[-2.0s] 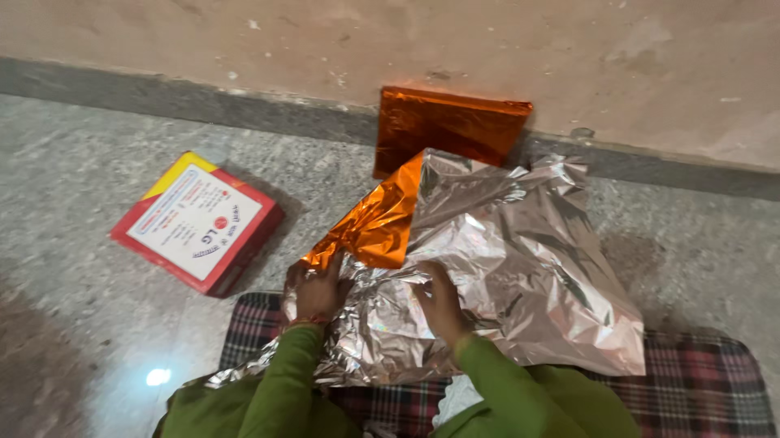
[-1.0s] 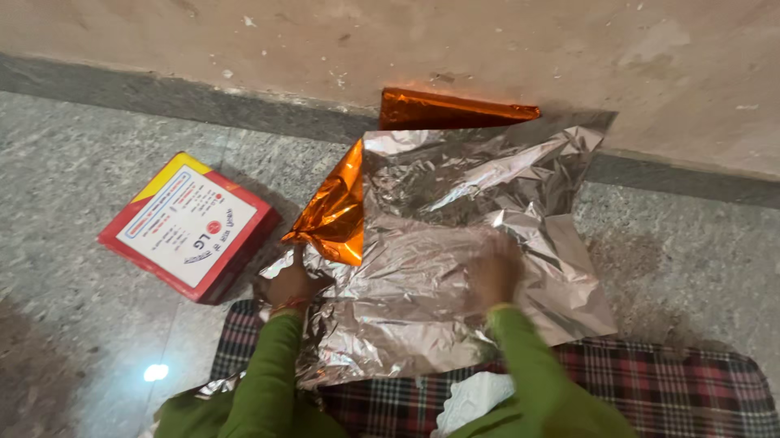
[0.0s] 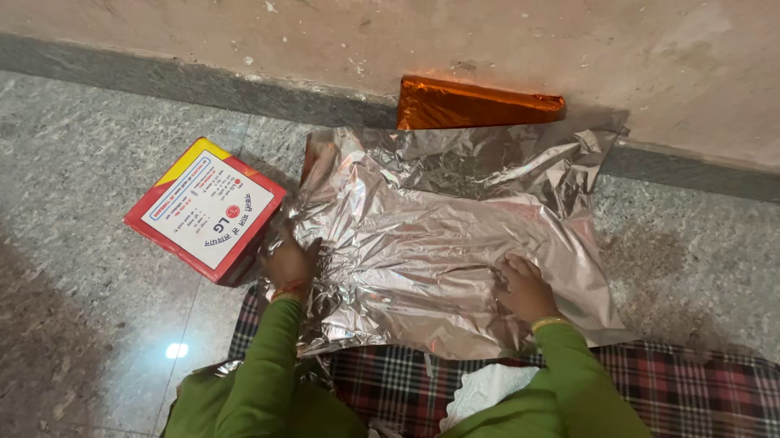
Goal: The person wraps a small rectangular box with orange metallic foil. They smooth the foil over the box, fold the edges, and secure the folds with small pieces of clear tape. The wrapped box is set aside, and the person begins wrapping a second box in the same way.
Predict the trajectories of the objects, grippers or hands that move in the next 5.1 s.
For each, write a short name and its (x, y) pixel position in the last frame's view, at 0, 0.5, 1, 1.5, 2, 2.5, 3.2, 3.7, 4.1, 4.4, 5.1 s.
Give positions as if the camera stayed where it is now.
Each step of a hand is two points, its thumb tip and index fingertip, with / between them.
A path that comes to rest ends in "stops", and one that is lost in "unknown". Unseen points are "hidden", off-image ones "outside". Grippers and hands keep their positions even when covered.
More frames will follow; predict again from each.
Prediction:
orange and silver foil sheet: (445, 243) (455, 246) (455, 253) (459, 250) (445, 246) (463, 253) (474, 248) (468, 248) (460, 248) (458, 253) (410, 249)
red and yellow LG box: (206, 209) (206, 209) (206, 209) (206, 209) (206, 209) (198, 212) (198, 246) (192, 262) (161, 316) (109, 290) (484, 256)
left hand: (320, 240)/(281, 215) (336, 271)/(313, 226) (339, 274)/(310, 247) (340, 274)/(308, 239) (335, 273)/(302, 215) (324, 253)/(296, 229) (321, 232)/(297, 224) (317, 232)/(295, 223) (314, 232)/(293, 220) (306, 238)/(287, 225) (325, 233)/(276, 204)
right hand: (496, 291)/(498, 263) (469, 281)/(464, 256) (450, 270)/(455, 241) (438, 258)/(432, 236) (349, 184)/(339, 167) (261, 195)/(259, 166) (258, 233)/(264, 206) (213, 250)/(221, 205) (194, 302)/(186, 247) (211, 288)/(223, 209) (527, 271)/(535, 249)

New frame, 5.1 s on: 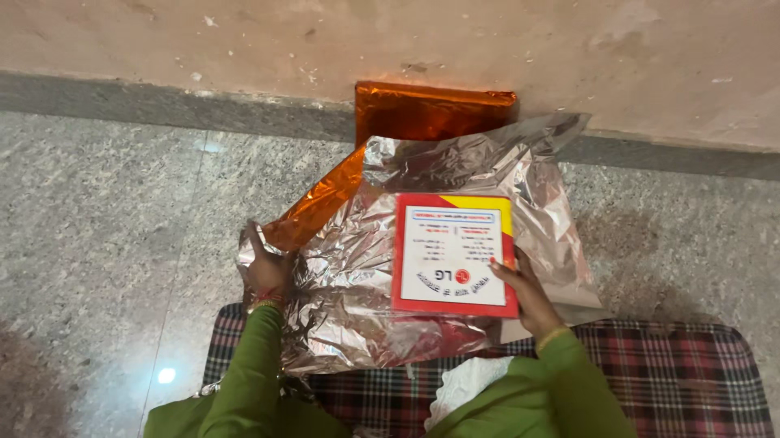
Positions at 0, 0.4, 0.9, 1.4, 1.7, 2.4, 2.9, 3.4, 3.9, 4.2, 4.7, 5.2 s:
orange and silver foil sheet: (384, 255) (416, 303) (342, 254) (342, 252) (338, 250) (476, 232) (475, 224) (471, 218) (467, 218) (467, 220) (464, 213) (463, 213)
red and yellow LG box: (455, 255) (411, 231) (412, 232) (411, 235) (405, 233) (399, 219) stops
left hand: (297, 248)/(245, 224) (267, 219)/(266, 217) (238, 192)/(238, 199) (239, 176)/(235, 172) (270, 206)/(240, 186) (378, 346)/(363, 316) (374, 345)/(363, 339) (338, 277)/(329, 276) (317, 278)/(301, 266) (297, 280)/(281, 262) (264, 250)/(262, 252) (235, 242)/(229, 250)
right hand: (496, 267)/(504, 244) (450, 242)/(459, 220) (454, 240)/(456, 221) (452, 240)/(454, 221) (447, 237)/(450, 227) (463, 328)/(457, 277) (456, 305)/(454, 301) (449, 264)/(451, 261) (439, 260)/(441, 256) stops

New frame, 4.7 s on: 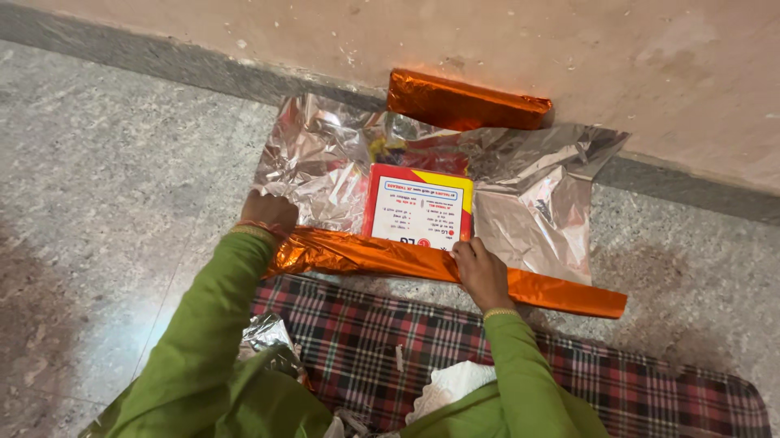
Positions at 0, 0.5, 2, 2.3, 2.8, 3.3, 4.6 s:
left hand: (283, 220)/(281, 222) (257, 208)/(250, 215) (421, 256)/(418, 230) (423, 254)/(411, 232) (416, 254)/(408, 226) (396, 230)/(388, 225) (418, 260)/(394, 214)
right hand: (452, 253)/(456, 250) (452, 253)/(457, 250) (476, 253)/(483, 252) (488, 244)/(490, 239) (419, 285)/(430, 243) (428, 276)/(450, 237) (415, 280)/(426, 269)

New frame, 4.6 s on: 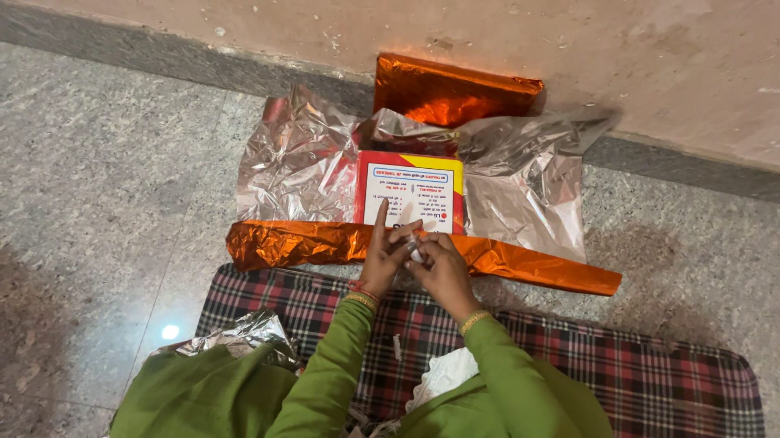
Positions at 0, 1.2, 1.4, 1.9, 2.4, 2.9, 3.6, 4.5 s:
left hand: (410, 246)/(384, 200) (428, 262)/(412, 214) (428, 262)/(406, 211) (425, 260)/(416, 232) (416, 261)/(426, 234) (416, 256)/(427, 238) (418, 267)/(432, 243) (419, 264)/(429, 233)
right hand: (408, 266)/(418, 255) (429, 246)/(425, 246) (431, 244)/(427, 244) (429, 246)/(426, 240) (426, 245)/(429, 240) (428, 243)/(434, 239) (428, 239)/(432, 237) (410, 353)/(399, 332)

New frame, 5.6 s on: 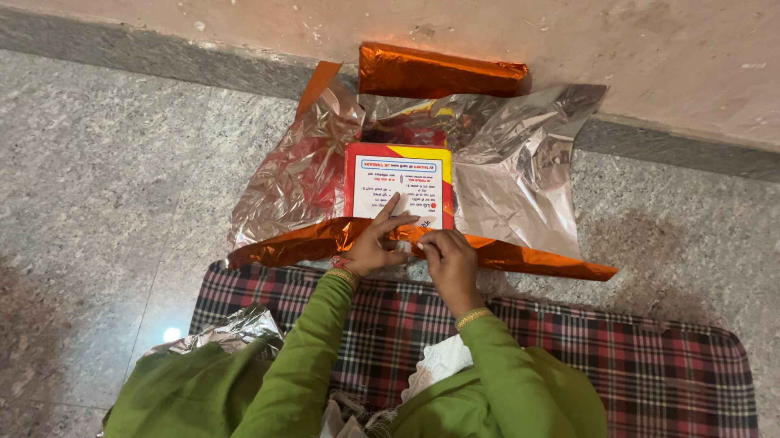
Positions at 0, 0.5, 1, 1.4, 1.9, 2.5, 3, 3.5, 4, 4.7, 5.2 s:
small clear tape roll: (403, 247) (400, 245) (405, 243) (402, 242) (399, 247) (403, 246) (390, 234) (385, 227) (377, 217) hidden hidden
left hand: (407, 257)/(418, 217) (407, 259)/(412, 204) (409, 255)/(406, 199) (409, 252)/(401, 194) (409, 261)/(417, 212) (411, 258)/(419, 218) (388, 218)/(376, 190) (378, 212)/(370, 190) (389, 217)/(387, 203) (410, 230)/(379, 212) (417, 228)/(379, 209)
right hand: (424, 242)/(426, 240) (433, 269)/(435, 260) (412, 239)/(417, 238) (414, 232)/(418, 229) (425, 205)/(421, 207) (420, 222)/(425, 217) (441, 238)/(436, 220) (452, 239)/(480, 187) (459, 226)/(470, 188) (456, 223)/(467, 189) (479, 218)/(479, 195)

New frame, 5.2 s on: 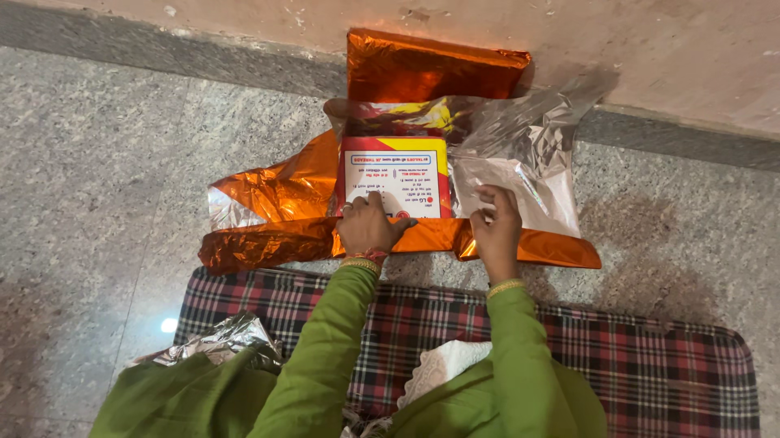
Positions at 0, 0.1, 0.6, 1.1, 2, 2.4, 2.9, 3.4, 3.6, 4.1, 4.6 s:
orange and silver foil sheet: (466, 183) (465, 180) (467, 181) (466, 180) (465, 178) (469, 184) (474, 193) stops
small clear tape roll: hidden hidden hidden hidden hidden (360, 207) (379, 302) (385, 309) (392, 307) (359, 401) (359, 401)
left hand: (413, 225)/(374, 206) (413, 224)/(373, 206) (413, 224)/(375, 206) (413, 225)/(375, 205) (413, 221)/(376, 203) (364, 211)/(365, 194) (385, 312)/(383, 265) (390, 313)/(388, 263) (380, 310)/(386, 265) (380, 306)/(382, 295) (370, 273)/(376, 255)
right hand: (477, 215)/(478, 192) (467, 224)/(461, 205) (445, 220)/(435, 215) (430, 227)/(434, 213) (466, 208)/(469, 197) (466, 255)/(467, 240) (400, 304)/(394, 287) (401, 304)/(405, 299) (409, 294)/(413, 294) (456, 269)/(452, 260) (438, 276)/(458, 239)

